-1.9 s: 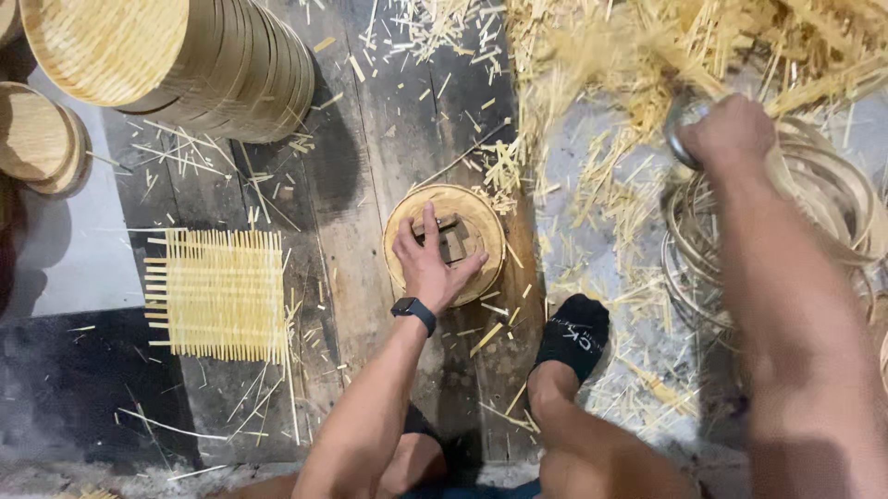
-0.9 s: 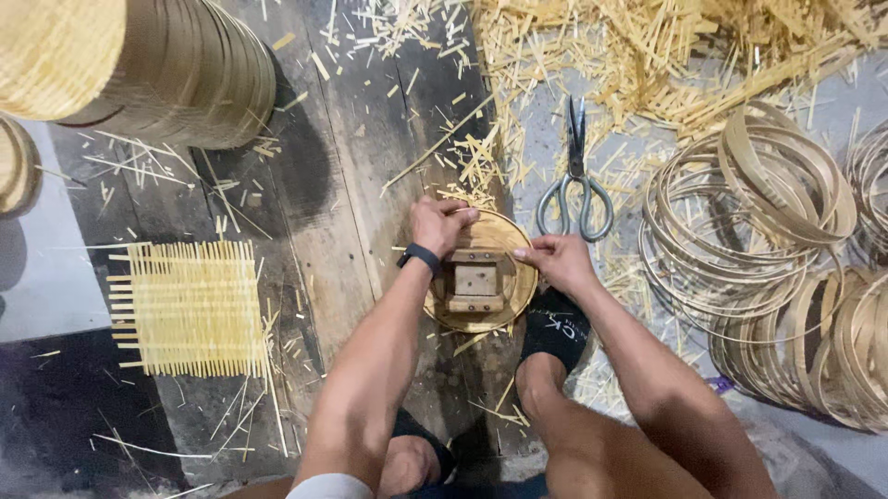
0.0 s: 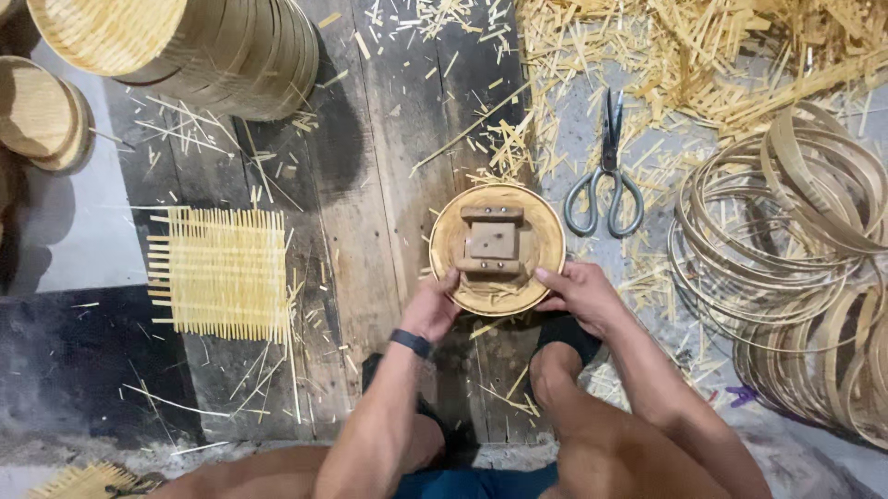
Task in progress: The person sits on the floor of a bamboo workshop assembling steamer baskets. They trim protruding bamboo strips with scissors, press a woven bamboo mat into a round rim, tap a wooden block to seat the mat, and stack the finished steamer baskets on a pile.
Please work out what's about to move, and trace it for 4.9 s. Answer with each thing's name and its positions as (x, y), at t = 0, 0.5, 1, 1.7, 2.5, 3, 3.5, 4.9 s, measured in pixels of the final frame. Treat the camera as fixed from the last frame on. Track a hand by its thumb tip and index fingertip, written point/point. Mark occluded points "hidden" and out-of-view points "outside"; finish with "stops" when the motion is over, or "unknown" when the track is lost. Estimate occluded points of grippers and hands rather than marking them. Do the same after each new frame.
round wooden block with handle: (495, 248) (498, 253) (508, 235) (461, 254) (595, 177) (586, 203) (584, 200) (465, 208)
round bamboo steamer basket: (497, 249) (498, 252) (496, 223) (462, 255) (449, 246) (408, 109) outside (82, 28)
woven bamboo mat: (223, 273) (223, 273) (223, 273) (223, 273) (223, 273) (223, 273) (223, 273) (193, 255)
left hand: (449, 263)/(459, 256) (473, 301)/(479, 294) (456, 273)/(449, 253) (391, 235)/(412, 238) (492, 266)/(470, 242) (391, 199)/(407, 178) (165, 35)/(172, 22) (295, 263)/(251, 257)
right hand: (543, 269)/(534, 273) (546, 282)/(546, 289) (499, 285)/(554, 198) (444, 295)/(435, 228) (588, 202)/(652, 136) (567, 217)/(609, 150) (567, 217)/(615, 151) (559, 224)/(547, 240)

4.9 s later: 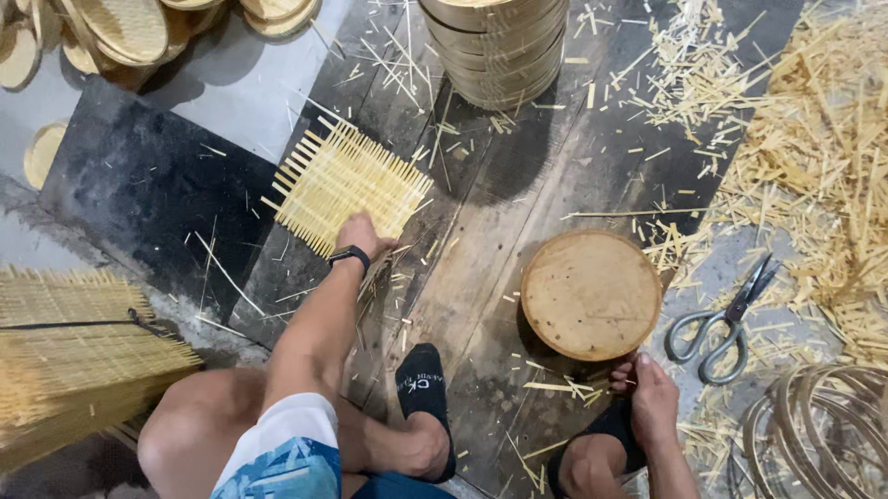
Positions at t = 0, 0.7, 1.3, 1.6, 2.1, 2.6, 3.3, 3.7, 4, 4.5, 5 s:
round wooden block with handle: (591, 295) (592, 358) hidden hidden hidden hidden hidden hidden hidden hidden hidden
woven bamboo mat: (350, 191) (574, 263) (591, 312) (597, 318) (598, 319) (602, 318) (601, 318) (587, 310) (592, 307) (599, 304) (591, 308)
left hand: (397, 241)/(365, 213) (529, 343)/(544, 326) (590, 323)/(624, 313) (579, 335)/(644, 318) (584, 333)/(660, 326) (593, 329)/(657, 332) (620, 318)/(647, 314) (522, 284)/(508, 258) (521, 283)/(515, 268) (547, 368)/(538, 366) (521, 362)/(520, 365)
right hand: (645, 354)/(623, 360) (705, 352)/(661, 338) (635, 345)/(659, 337) (619, 379)/(648, 370) (611, 378)/(636, 369) (610, 380)/(634, 370) (621, 375)/(651, 364) (626, 338)/(635, 328) (636, 336)/(648, 333) (637, 335)/(652, 331) (626, 336)/(642, 327)

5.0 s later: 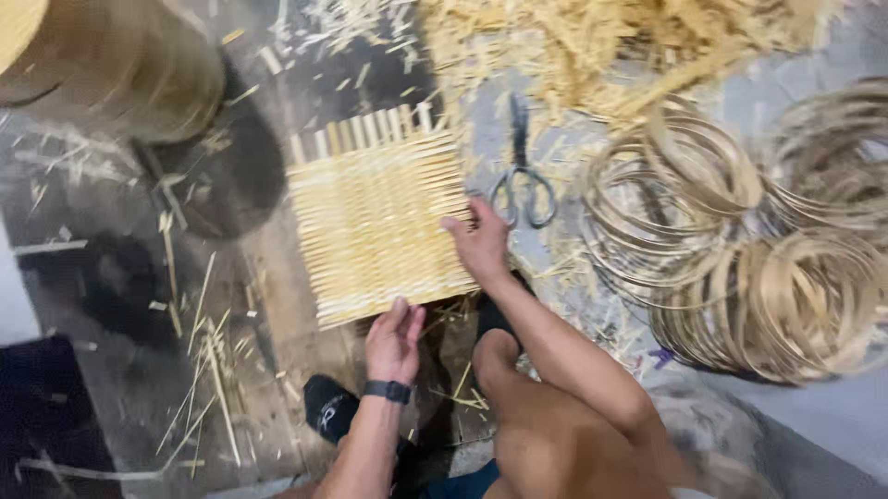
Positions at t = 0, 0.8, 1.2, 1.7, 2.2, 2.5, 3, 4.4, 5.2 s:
woven bamboo mat: (384, 225) (370, 209) stops
bamboo rim hoop: hidden (735, 150) (611, 130) (459, 341) (435, 304) (347, 188) (343, 189) (398, 216) (405, 219)
left hand: (398, 304)/(399, 306) (443, 332)/(440, 328) (573, 277)/(568, 228) (357, 201)/(417, 249) (325, 184)/(369, 214) (226, 197)/(259, 200) (237, 215)/(264, 225) (334, 226)/(324, 223) (336, 225)/(330, 227)
right hand: (446, 221)/(454, 204) (684, 195)/(696, 192) (599, 238)/(614, 218) (400, 280)/(377, 269) (361, 217)/(356, 189) (434, 115)/(413, 136) (452, 147)/(428, 157) (459, 198)/(462, 184) (469, 195)/(470, 188)

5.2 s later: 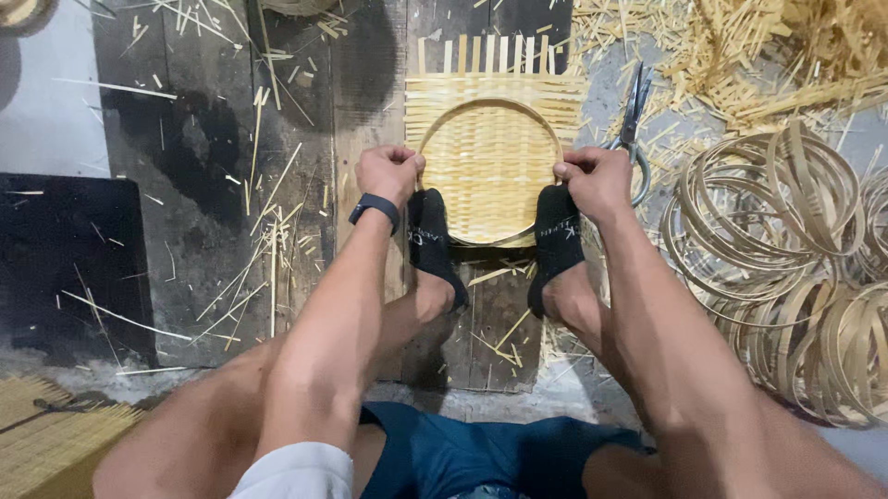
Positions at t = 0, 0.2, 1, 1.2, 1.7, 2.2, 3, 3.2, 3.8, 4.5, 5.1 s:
large metal scissors: (626, 139) (626, 139) (626, 139) (626, 139) (626, 139) (626, 139) (620, 158) (641, 168) (583, 204) (570, 171) (580, 170)
round wooden block with handle: hidden hidden hidden hidden hidden hidden (490, 177) (501, 182) (485, 184) (494, 195) (493, 201)
woven bamboo mat: (493, 159) (493, 159) (512, 155) (513, 147) (496, 174) (512, 156) (499, 174) (509, 178) (490, 181) (500, 193) (498, 199)
bamboo rim hoop: (490, 172) (490, 172) (501, 171) (500, 170) (494, 186) (504, 151) (489, 177) (498, 182) (485, 184) (492, 193) (490, 200)
left hand: (420, 159)/(412, 159) (422, 159)/(414, 159) (492, 96)/(491, 97) (493, 98)/(493, 99) (492, 107)/(478, 123) (495, 134)/(475, 110) (498, 198)/(491, 134) (503, 209)/(516, 151) (502, 211)/(503, 159) (516, 218)/(484, 146) (494, 239)/(510, 159)
right hand: (561, 166)/(564, 159) (557, 167)/(561, 158) (458, 248)/(459, 196) (464, 229)/(467, 182) (520, 113)/(512, 118) (748, 163)/(752, 183) (597, 191)/(606, 185) (605, 213)/(616, 208) (558, 229)/(575, 244) (575, 196)/(602, 186) (582, 192)/(608, 176)

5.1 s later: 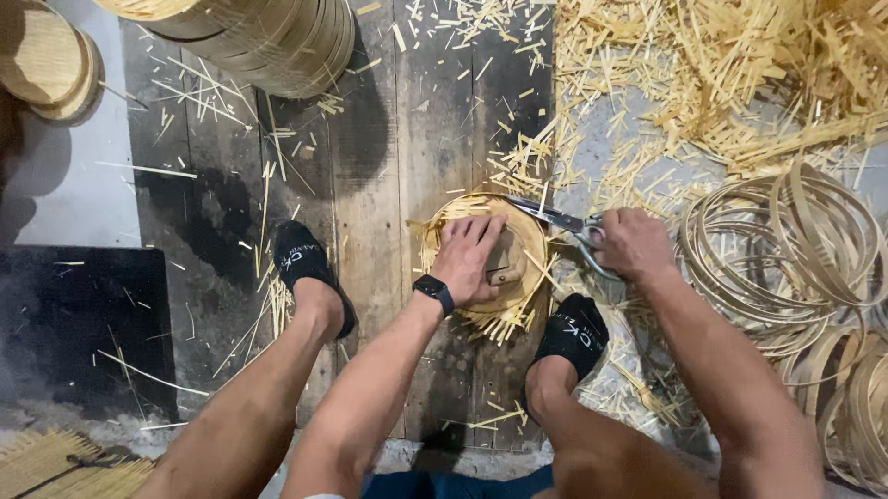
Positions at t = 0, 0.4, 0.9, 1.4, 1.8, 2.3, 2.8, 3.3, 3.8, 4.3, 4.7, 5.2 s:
large metal scissors: (572, 225) (571, 219) (558, 210) (549, 213) (550, 210) (561, 220) (568, 224) (553, 219) (548, 222) (547, 219) (558, 220) (611, 204)
woven bamboo mat: (486, 261) (477, 243) (484, 248) (483, 252) (489, 247) (489, 257) (489, 256) (491, 256) (492, 263) (491, 265) (484, 263) (489, 270)
left hand: (492, 292)/(502, 215) (516, 277)/(466, 210) (495, 289)/(493, 220) (469, 277)/(510, 232) (515, 277)/(462, 212) (493, 299)/(493, 213) (516, 286)/(491, 215) (522, 289)/(507, 218) (491, 314)/(533, 253) (525, 303)/(526, 241) (509, 299)/(523, 243) (499, 239)/(494, 211)
right hand: (583, 240)/(609, 223) (589, 233)/(604, 215) (581, 234)/(603, 204) (588, 233)/(599, 212) (586, 235)/(599, 215) (584, 232)/(601, 216) (580, 245)/(605, 227) (586, 238)/(598, 214) (584, 233)/(600, 217) (580, 237)/(596, 212) (581, 239)/(598, 215) (597, 238)/(645, 223)

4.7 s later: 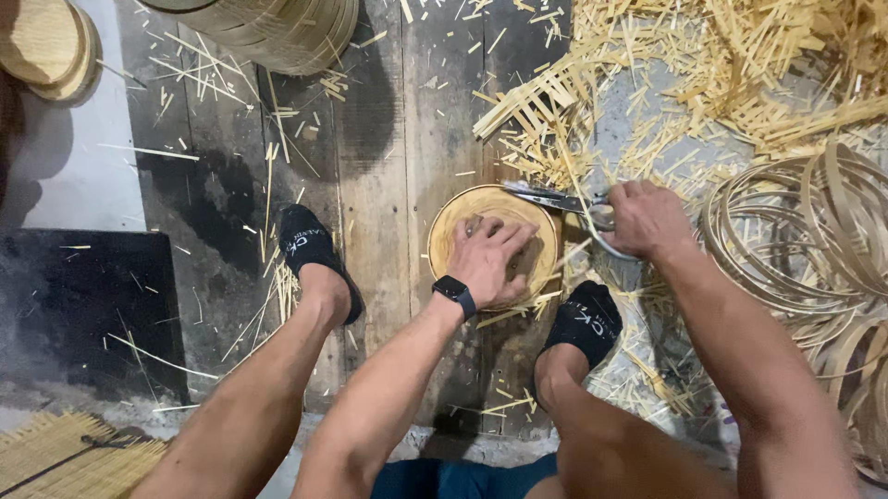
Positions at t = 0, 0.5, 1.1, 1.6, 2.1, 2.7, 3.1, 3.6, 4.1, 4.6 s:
large metal scissors: (573, 204) (631, 186) stops
round wooden block with handle: (494, 248) (500, 256) (508, 269) (502, 260) (506, 240) (519, 232) (524, 237) (622, 219) (637, 225) (623, 225)
woven bamboo mat: (494, 248) (500, 255) (508, 266) (502, 260) (506, 240) (507, 229) (508, 225) (466, 227) (460, 220) outside
bamboo rim hoop: (494, 248) (500, 255) (508, 266) (502, 260) (506, 240) (507, 229) (508, 225) (466, 227) (460, 220) outside
left hand: (520, 286)/(536, 227) (511, 223)/(505, 193) (519, 203)/(510, 200) (454, 241)/(446, 236) (468, 279)/(475, 270) (475, 270)/(460, 236) (461, 213)/(469, 210) (403, 186)/(417, 206) (508, 274)/(508, 247) (327, 82)/(339, 57)
right hand: (596, 223)/(615, 197) (612, 222)/(665, 206) (556, 245)/(566, 248) (561, 261)/(561, 264) (559, 268)/(554, 276) (529, 263)/(574, 211) (507, 256)/(529, 226) (664, 245)/(639, 220) (694, 242)/(662, 205) (679, 240)/(646, 205)

